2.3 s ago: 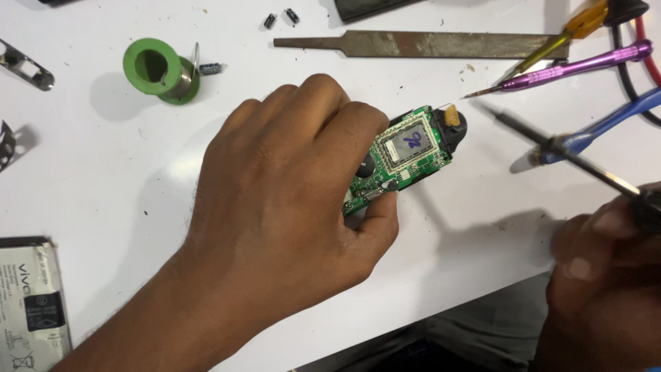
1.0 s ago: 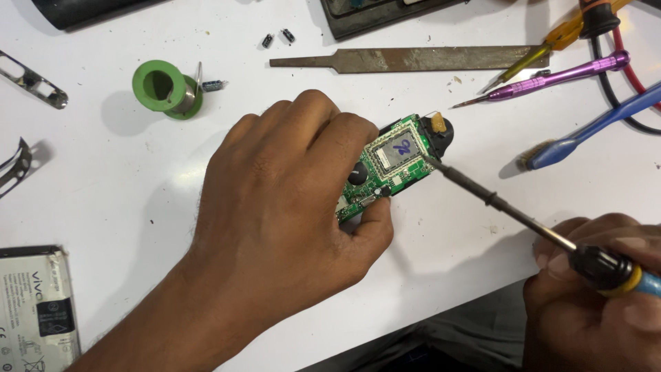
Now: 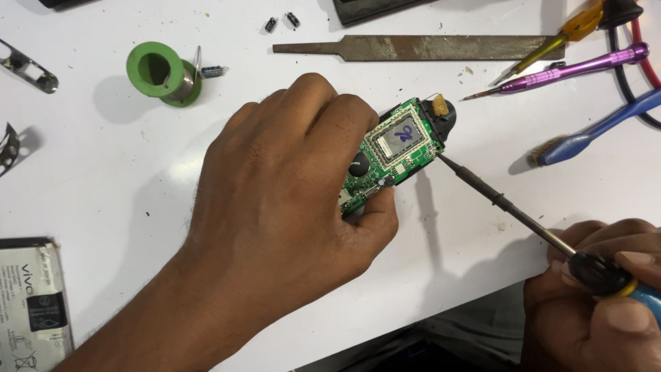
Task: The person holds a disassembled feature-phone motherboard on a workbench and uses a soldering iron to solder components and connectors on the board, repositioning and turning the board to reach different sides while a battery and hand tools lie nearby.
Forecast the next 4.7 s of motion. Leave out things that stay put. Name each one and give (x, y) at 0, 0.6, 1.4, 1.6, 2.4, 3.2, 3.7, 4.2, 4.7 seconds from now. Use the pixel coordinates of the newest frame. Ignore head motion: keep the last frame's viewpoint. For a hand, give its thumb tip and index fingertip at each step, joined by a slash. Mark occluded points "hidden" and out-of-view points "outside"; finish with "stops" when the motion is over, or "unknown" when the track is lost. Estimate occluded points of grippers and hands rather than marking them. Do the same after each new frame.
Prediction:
right hand: (583, 244)/(558, 263) (556, 262)/(604, 261) (555, 254)/(594, 259) (557, 250)/(595, 257) (560, 249)/(588, 264) (573, 244)/(606, 251) (566, 249)/(598, 255) (556, 242)/(579, 276) (559, 252)/(583, 274)

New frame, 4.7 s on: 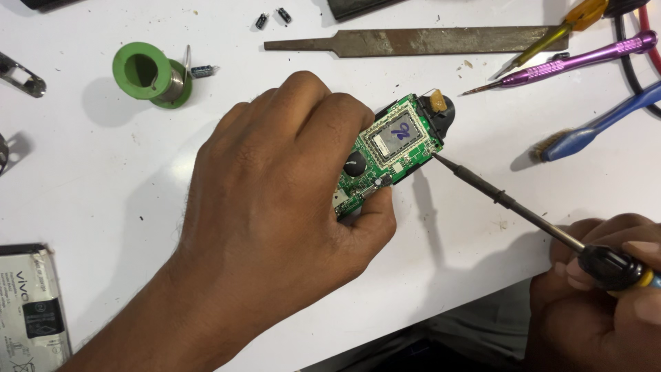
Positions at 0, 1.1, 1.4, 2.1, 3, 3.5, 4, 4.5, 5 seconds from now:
green phone motherboard in black housing: (386, 150) (387, 150) (386, 151) (386, 152) (393, 167) (390, 164) stops
soldering iron with blue and yellow handle: (571, 243) (569, 242) (598, 243) (622, 218) (573, 194) (571, 229) (577, 226) outside outside
left hand: (373, 191)/(357, 144) (373, 192)/(356, 143) (373, 192)/(356, 143) (375, 194)/(354, 140) (391, 212)/(371, 142) (384, 201)/(364, 159) (383, 201)/(363, 159) (379, 201)/(363, 156) (380, 203)/(362, 151)
right hand: (564, 248)/(588, 271) (555, 245)/(586, 266) (554, 255)/(594, 260) (643, 225)/(618, 253) (637, 244)/(632, 211) (584, 243)/(612, 257) (590, 248)/(630, 257) outside/(652, 257) outside

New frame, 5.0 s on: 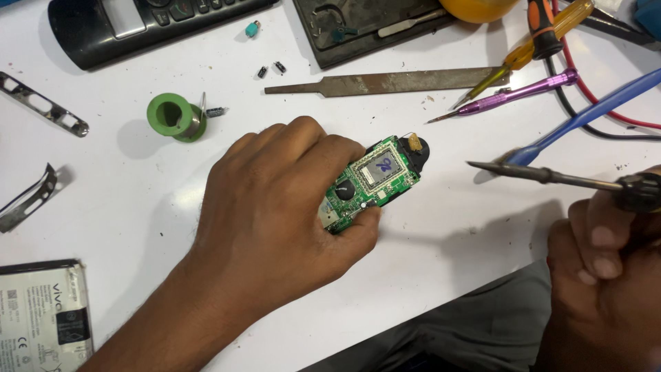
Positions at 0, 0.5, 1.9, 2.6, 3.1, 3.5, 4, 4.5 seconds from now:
soldering iron with blue and yellow handle: (609, 186) (553, 180) (569, 209) (532, 235) (531, 233) stops
right hand: outside/(616, 221) (633, 199)/(581, 203) (628, 236)/(594, 202) (550, 237)/(587, 252) (547, 234)/(582, 248) (543, 235)/(576, 249) (540, 234)/(577, 246) (541, 234)/(578, 238)

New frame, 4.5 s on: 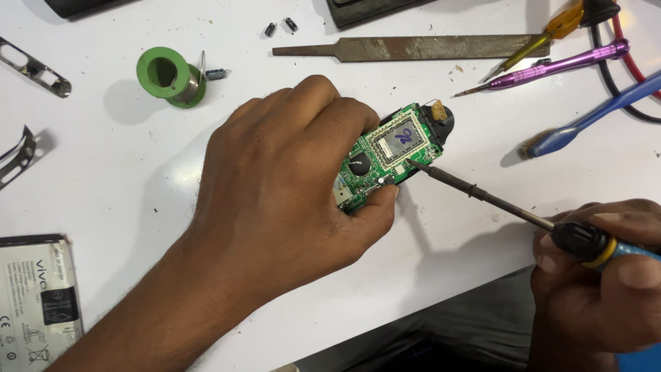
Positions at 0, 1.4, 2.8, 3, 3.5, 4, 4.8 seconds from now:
soldering iron with blue and yellow handle: (547, 225) (573, 221) (567, 221) (568, 215) (568, 207) (563, 206) (580, 201)
left hand: (382, 190)/(361, 145) (380, 190)/(374, 141) (387, 196)/(392, 142) stops
right hand: (563, 225)/(607, 230) (590, 222)/(615, 228) (581, 227)/(599, 205) (570, 221)/(592, 211) (576, 209)/(583, 193) (567, 207)/(580, 196) (609, 216)/(589, 196)

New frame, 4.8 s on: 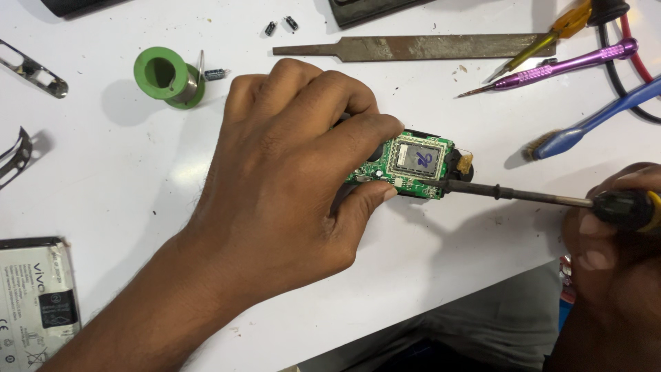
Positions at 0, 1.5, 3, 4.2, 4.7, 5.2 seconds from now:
soldering iron with blue and yellow handle: (584, 203) (567, 206) (564, 221) (571, 216) (565, 212) (565, 218)
right hand: (613, 218)/(593, 198) (625, 220)/(632, 199) (597, 215)/(597, 203) (588, 208)/(598, 202) (601, 203)/(594, 207) (585, 206)/(596, 212)

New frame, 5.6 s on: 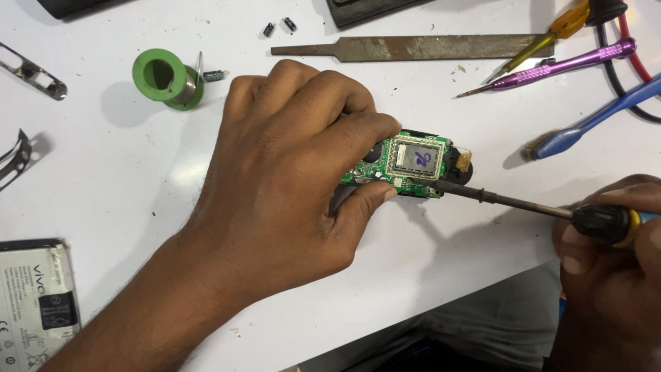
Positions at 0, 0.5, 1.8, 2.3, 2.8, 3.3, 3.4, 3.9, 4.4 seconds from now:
right hand: (581, 211)/(594, 203) (590, 210)/(592, 201) (586, 214)/(594, 201) (572, 218)/(590, 209) (570, 217)/(593, 212) (568, 220)/(587, 208) (569, 217)/(591, 212) (565, 221)/(588, 205) (564, 219)/(589, 209)

